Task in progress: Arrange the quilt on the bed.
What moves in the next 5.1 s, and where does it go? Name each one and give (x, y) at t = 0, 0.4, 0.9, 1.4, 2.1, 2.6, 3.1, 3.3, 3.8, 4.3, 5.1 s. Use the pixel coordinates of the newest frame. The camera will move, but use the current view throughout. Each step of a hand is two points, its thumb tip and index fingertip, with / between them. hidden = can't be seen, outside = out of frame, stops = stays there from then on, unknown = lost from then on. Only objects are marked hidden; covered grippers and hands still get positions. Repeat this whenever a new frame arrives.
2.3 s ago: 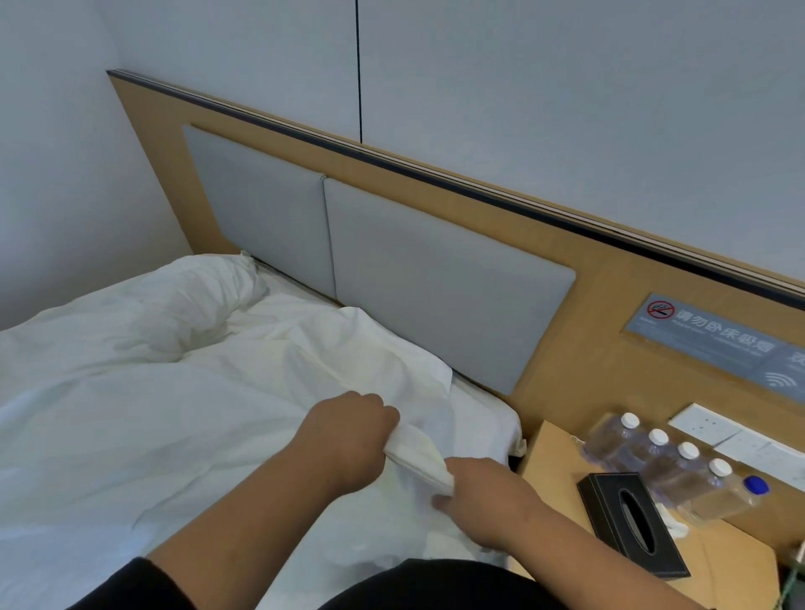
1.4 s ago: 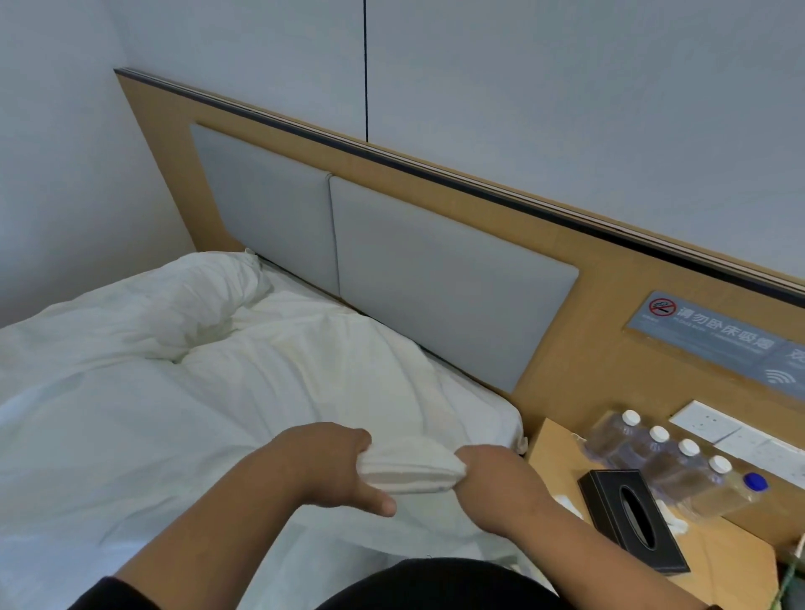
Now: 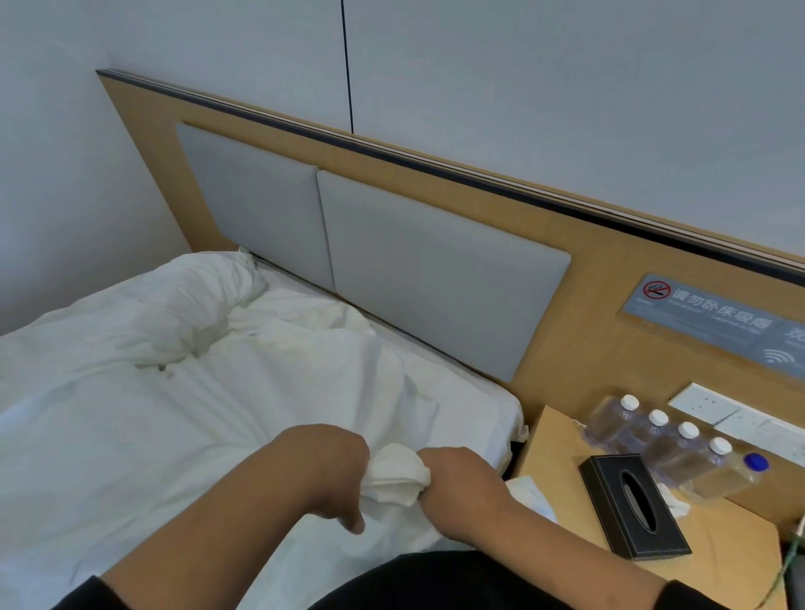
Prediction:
white duvet cover: (252, 402) (235, 402) (232, 405) (222, 400) (215, 403) (232, 371) (252, 354) (280, 342) (350, 322) (310, 355) (381, 345)
left hand: (357, 515)/(350, 477) (362, 451)/(381, 416) (355, 503)/(361, 444) (368, 527)/(344, 483) (365, 552)/(337, 512) (347, 421)/(337, 414) (373, 391)/(390, 447) (370, 387)/(387, 397) (420, 393)/(393, 384) (466, 412)/(408, 397) (488, 361)/(480, 345)
right hand: (419, 473)/(412, 483) (385, 492)/(373, 459) (406, 483)/(390, 480) (416, 474)/(408, 493) (415, 497)/(414, 502) (383, 491)/(369, 464) (395, 410)/(386, 402) (384, 424)/(381, 407) (392, 409)/(394, 427) (442, 351)/(420, 366) (588, 357)/(587, 361)

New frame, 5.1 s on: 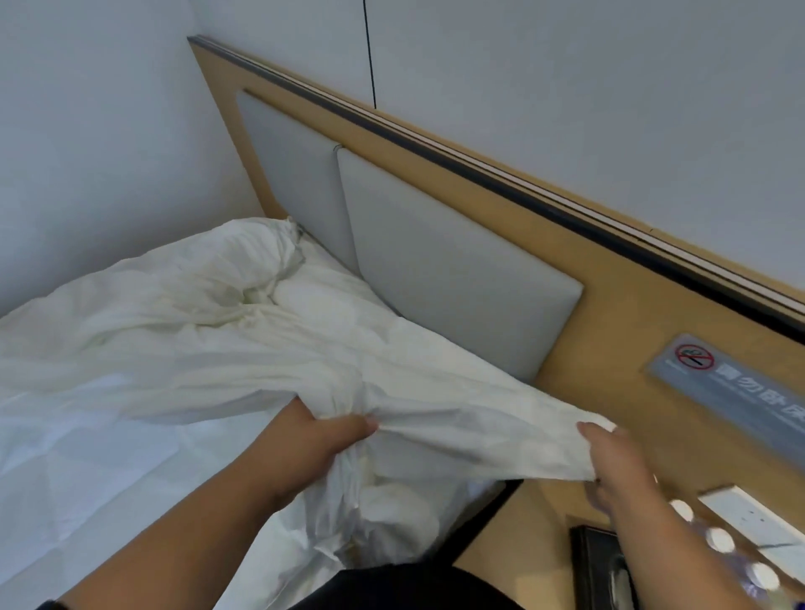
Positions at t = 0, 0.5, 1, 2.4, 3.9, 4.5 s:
white duvet cover: (296, 365) (204, 388) (111, 415) (173, 406) (155, 399) (159, 393)
left hand: (370, 422)/(372, 399) (383, 577)/(384, 530) outside/(283, 567) (260, 508)/(260, 521) (267, 492)/(283, 488) (272, 497)/(300, 485)
right hand: (576, 423)/(583, 424) (271, 500)/(336, 470) (273, 526)/(280, 490) (313, 559)/(306, 575) (236, 566)/(256, 528) (248, 552)/(252, 548)

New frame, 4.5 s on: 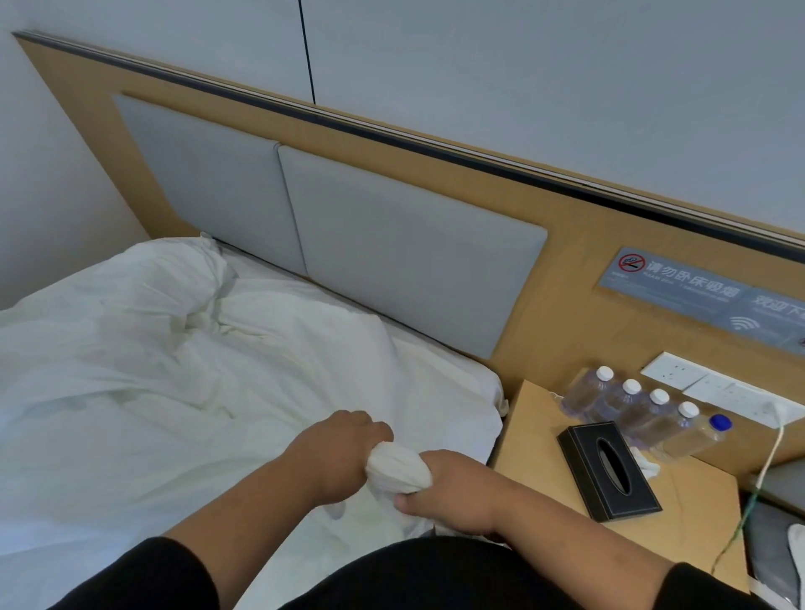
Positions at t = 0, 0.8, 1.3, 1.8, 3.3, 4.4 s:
white duvet cover: (226, 396) (221, 390) (217, 395) (212, 394) (319, 293) (313, 333)
white quilted comforter: (50, 553) (50, 553) (50, 553) (50, 553) (166, 486) (185, 500)
left hand: (370, 461)/(388, 444) (368, 463)/(378, 445) (354, 510)/(367, 479) (374, 476)/(371, 459) (377, 435)/(368, 440) (345, 441)/(343, 440)
right hand: (391, 499)/(393, 495) (398, 501)/(389, 479) (399, 501)/(410, 505) (397, 519)/(397, 482) (505, 196)/(511, 187) (441, 302)/(450, 310)

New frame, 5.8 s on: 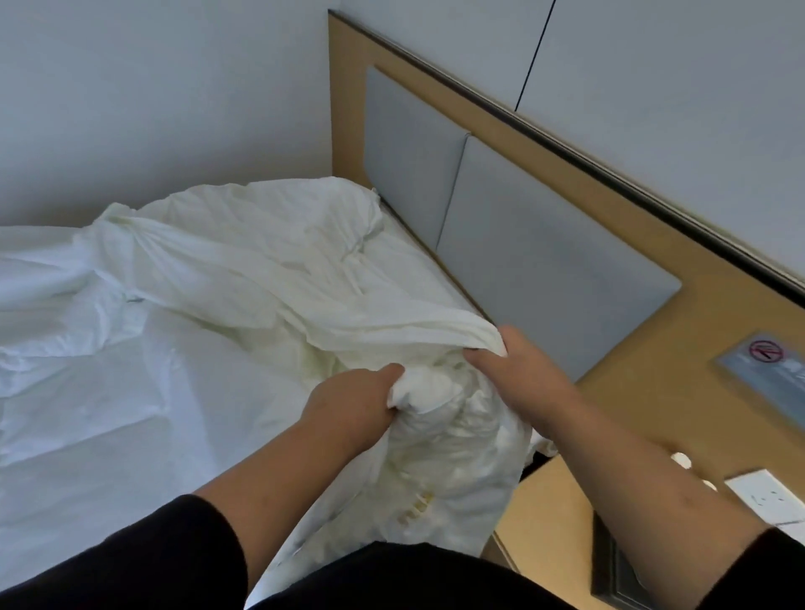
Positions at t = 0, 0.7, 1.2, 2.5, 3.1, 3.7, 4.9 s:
white duvet cover: (340, 302) (391, 251) (390, 258) (338, 290) (302, 303) (277, 253) (301, 234)
white quilted comforter: (113, 396) (260, 312) (259, 322) (30, 360) outside (28, 283) (101, 251)
left hand: (391, 395)/(393, 378) (422, 335)/(438, 317) (433, 326)/(447, 313) (159, 354)/(141, 348) (128, 373)/(76, 367) (293, 270)/(290, 288) (305, 279)/(327, 293)
right hand: (463, 342)/(472, 344) (475, 327)/(440, 297) (432, 356)/(415, 313) (407, 240)/(417, 215) (394, 239)/(403, 237) (333, 307)/(355, 293) (339, 277)/(340, 300)

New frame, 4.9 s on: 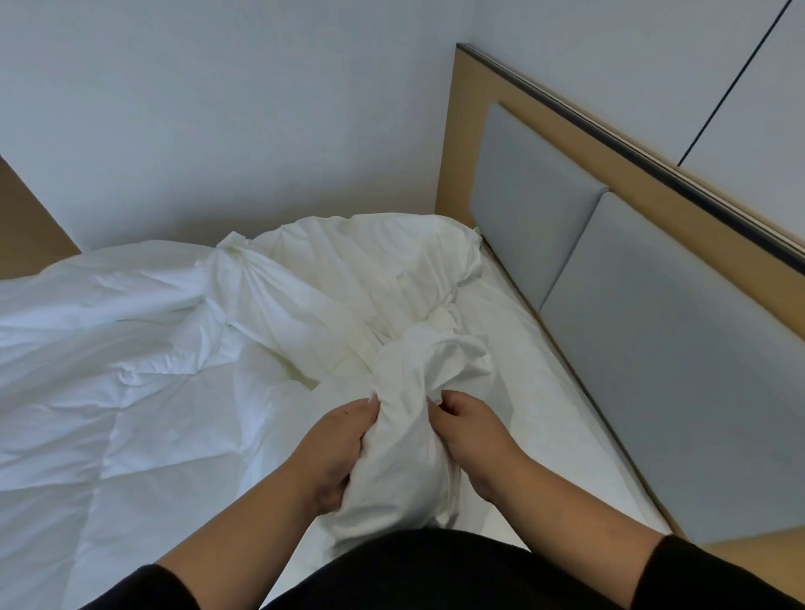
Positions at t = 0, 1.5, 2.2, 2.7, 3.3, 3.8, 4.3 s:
white duvet cover: (384, 333) (353, 329) (389, 339) (379, 330) (356, 332) (349, 316) (371, 327)
white quilted comforter: (132, 409) (101, 379) stops
left hand: (379, 395)/(402, 413) (384, 439)/(383, 421) (380, 387)/(374, 414) (346, 349)/(357, 382) (388, 386)/(400, 411) (410, 373)/(431, 377) (394, 379)/(384, 404)
right hand: (420, 394)/(417, 418) (364, 383)/(352, 397) (488, 418)/(477, 423) (471, 245)/(459, 269) (397, 367)/(407, 381) (402, 385)/(385, 383) (409, 405)/(399, 394)

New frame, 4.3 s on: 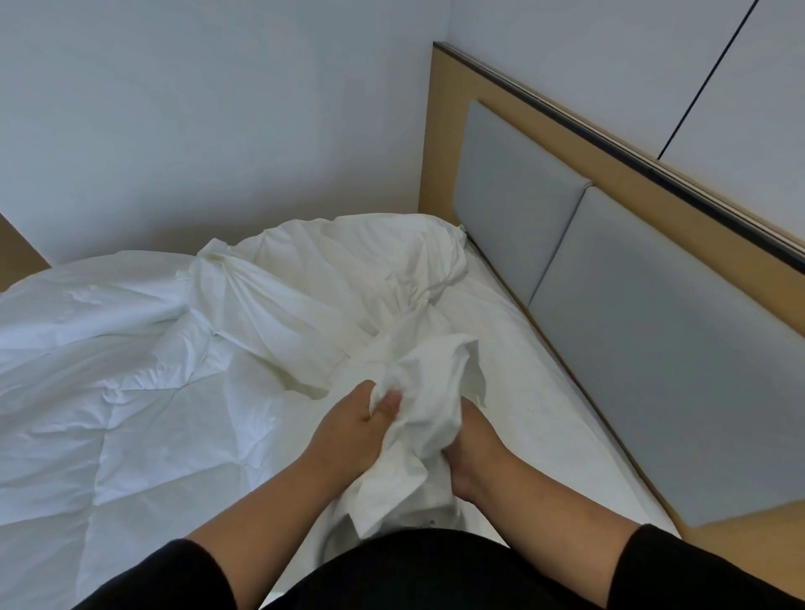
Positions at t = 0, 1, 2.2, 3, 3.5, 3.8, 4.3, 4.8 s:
white duvet cover: (371, 333) (367, 335) (379, 340) (381, 347) (378, 340) (373, 338) (361, 351) (368, 343)
left hand: (399, 385)/(388, 410) (354, 359)/(379, 368) (402, 412)/(397, 403) (375, 386)/(365, 402) (383, 343)/(356, 384) (353, 335)/(350, 356) (343, 381)/(333, 371) (343, 351)/(357, 364)
right hand: (414, 410)/(404, 400) (387, 409)/(386, 399) (429, 396)/(423, 409) (499, 476)/(508, 481) (390, 392)/(395, 412) (380, 385)/(395, 416) (384, 382)/(369, 372) (424, 425)/(400, 448)

